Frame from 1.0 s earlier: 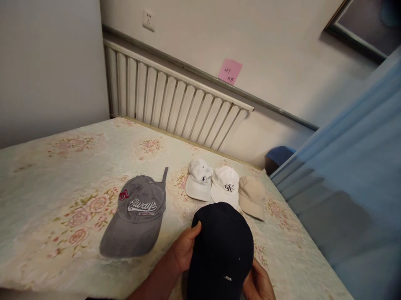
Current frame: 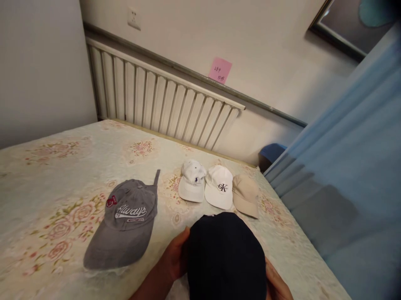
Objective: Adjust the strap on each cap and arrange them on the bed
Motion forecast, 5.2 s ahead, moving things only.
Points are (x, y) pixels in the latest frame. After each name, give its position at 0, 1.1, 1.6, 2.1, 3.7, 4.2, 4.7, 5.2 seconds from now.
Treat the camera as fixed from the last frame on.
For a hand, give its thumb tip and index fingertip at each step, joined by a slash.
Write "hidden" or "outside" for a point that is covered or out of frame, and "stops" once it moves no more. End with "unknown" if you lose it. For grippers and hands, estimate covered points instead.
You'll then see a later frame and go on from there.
black baseball cap: (226, 259) (217, 270) (222, 268) (235, 254) (215, 247) (252, 221) (249, 228) (245, 235)
left hand: (192, 226)/(206, 233) (182, 242)/(197, 239) (191, 232)/(202, 240) (200, 229)/(210, 233) (199, 234)/(207, 238) (199, 235)/(202, 238) stops

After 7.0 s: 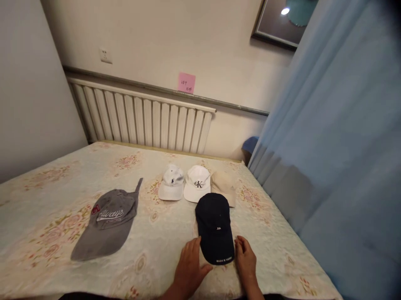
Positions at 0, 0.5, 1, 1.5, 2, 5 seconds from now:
gray "Always" baseball cap: (107, 223) (107, 223) (107, 223) (107, 223) (107, 223) (122, 232)
left hand: (208, 267)/(202, 239) (209, 265)/(202, 239) (207, 267)/(201, 240) (208, 270)/(201, 241) (208, 269)/(201, 241) (101, 261)/(107, 249)
right hand: (237, 242)/(237, 237) (233, 233)/(233, 226) (236, 233)/(234, 226) stops

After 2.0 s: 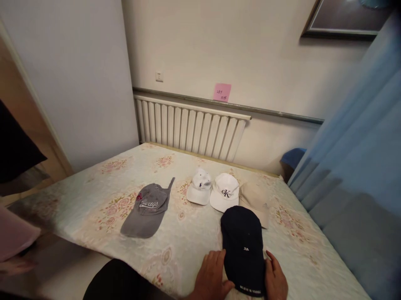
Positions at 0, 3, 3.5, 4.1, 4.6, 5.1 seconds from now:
gray "Always" baseball cap: (147, 210) (157, 220) (174, 238) (185, 269) (181, 291) (179, 286)
left hand: (232, 286)/(225, 252) (141, 239)/(145, 230) (160, 263)/(165, 250) (154, 275)/(171, 268) (155, 264)/(170, 257) (148, 261)/(163, 255)

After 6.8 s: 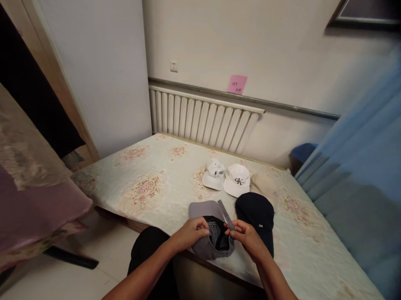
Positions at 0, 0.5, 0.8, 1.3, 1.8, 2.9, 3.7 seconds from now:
left hand: (208, 233)/(209, 232) (203, 239)/(205, 239) (211, 266)/(217, 254) (206, 246)/(215, 240) (203, 239)/(207, 234) (207, 240)/(212, 223) (213, 240)/(215, 230)
right hand: (229, 230)/(227, 226) (231, 226)/(231, 226) (232, 224)/(231, 225) (231, 224)/(231, 220) (235, 220)/(235, 221) (225, 228)/(226, 231) (215, 235)/(220, 234)

